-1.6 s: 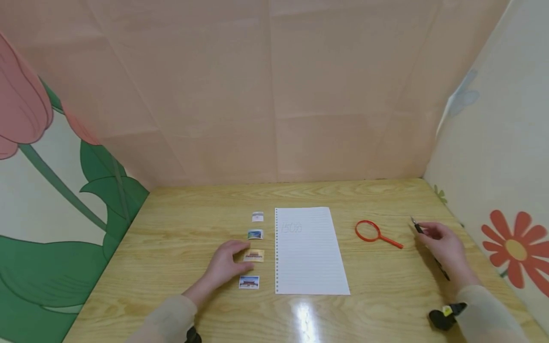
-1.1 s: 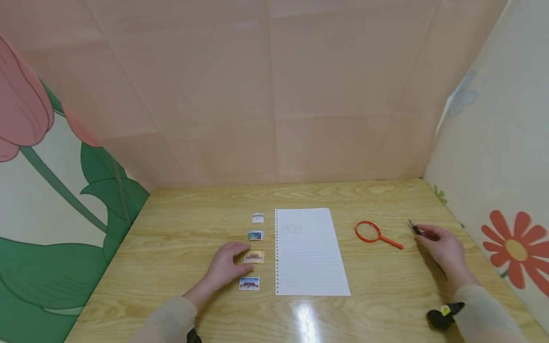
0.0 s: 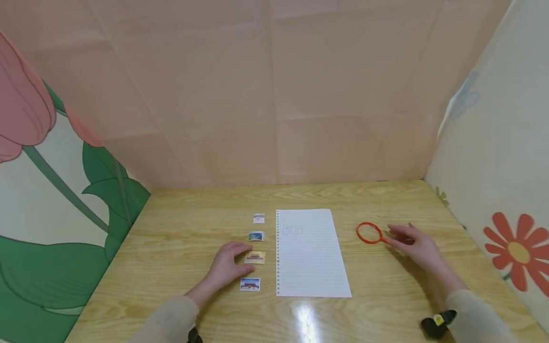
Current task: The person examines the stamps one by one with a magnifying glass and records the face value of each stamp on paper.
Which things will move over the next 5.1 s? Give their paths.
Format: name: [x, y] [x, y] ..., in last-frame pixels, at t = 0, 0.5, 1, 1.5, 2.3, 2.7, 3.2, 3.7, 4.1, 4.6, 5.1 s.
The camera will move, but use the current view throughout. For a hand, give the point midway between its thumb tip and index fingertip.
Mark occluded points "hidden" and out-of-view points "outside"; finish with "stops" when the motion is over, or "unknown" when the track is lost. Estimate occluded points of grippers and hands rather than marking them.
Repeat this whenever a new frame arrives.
red magnifying glass: [380, 237] [380, 237] [380, 238] [380, 238] [329, 239] [297, 246] [274, 254] [269, 255] [269, 255] [270, 255] [297, 244]
right hand: [400, 234] [397, 236] [396, 240] [396, 241] [345, 241] [313, 248] [289, 255] [285, 254] [285, 255] [286, 255] [313, 246]

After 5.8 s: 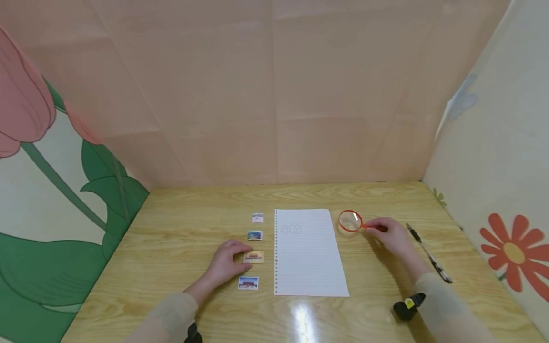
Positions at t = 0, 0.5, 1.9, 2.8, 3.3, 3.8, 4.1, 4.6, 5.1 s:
black and clear pen: [428, 252] [428, 252] [428, 252] [428, 252] [428, 252] [428, 254] [427, 252] [403, 246] [377, 247]
right hand: [376, 228] [385, 227] [404, 221] [424, 234] [425, 237] [427, 238] [425, 235] [402, 229] [374, 232]

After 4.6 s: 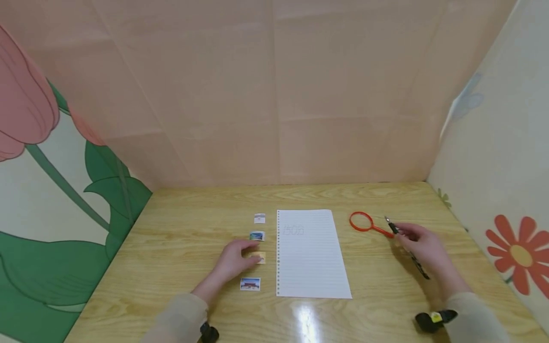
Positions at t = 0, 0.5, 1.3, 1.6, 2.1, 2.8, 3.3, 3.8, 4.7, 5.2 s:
black and clear pen: [407, 248] [380, 248] [359, 238] [354, 225] [338, 220] [337, 221] [336, 221] [335, 222] [339, 224] [342, 222]
left hand: [271, 252] [315, 258] [318, 259] [317, 262] unknown
right hand: [405, 230] [376, 233] [350, 228] [342, 223] [328, 222] [330, 225] [330, 225] [329, 230] [332, 230] [334, 228]

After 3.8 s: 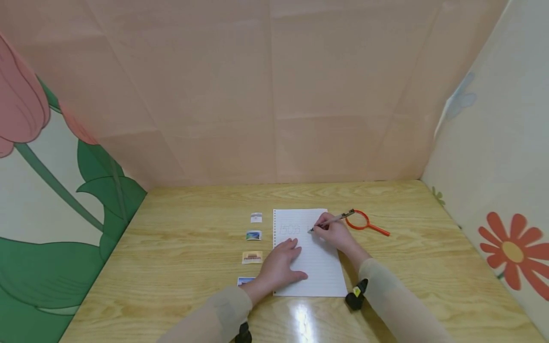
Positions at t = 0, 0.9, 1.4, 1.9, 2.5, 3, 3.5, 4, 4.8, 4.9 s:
black and clear pen: [332, 221] [336, 222] [338, 221] [336, 221] [338, 223] [337, 222] [340, 220] [345, 221] [344, 225] [345, 226]
right hand: [326, 228] [329, 228] [331, 227] [330, 226] [333, 229] [331, 225] [335, 224] [339, 225] [337, 230] [338, 230]

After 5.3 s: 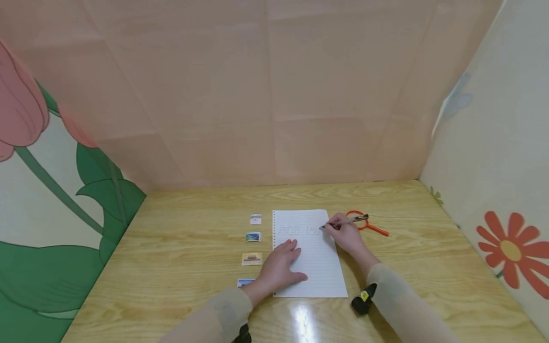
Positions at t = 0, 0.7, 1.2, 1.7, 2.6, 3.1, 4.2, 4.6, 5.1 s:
black and clear pen: [344, 222] [347, 222] [346, 222] [351, 223] [351, 224] [349, 224] [349, 225] [353, 227] [355, 227]

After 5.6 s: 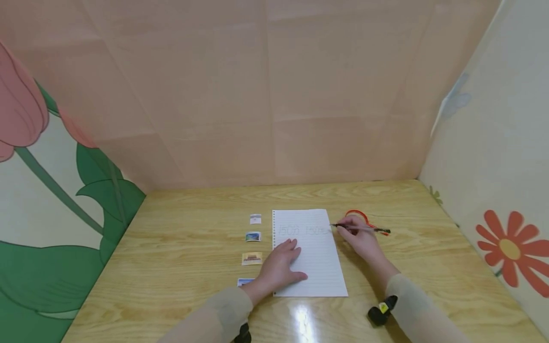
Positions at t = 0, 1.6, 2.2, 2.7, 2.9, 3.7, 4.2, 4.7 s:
black and clear pen: [360, 228] [371, 250] [400, 246] [413, 244] stops
right hand: [349, 227] [368, 230] [398, 227] [412, 226] [414, 227] stops

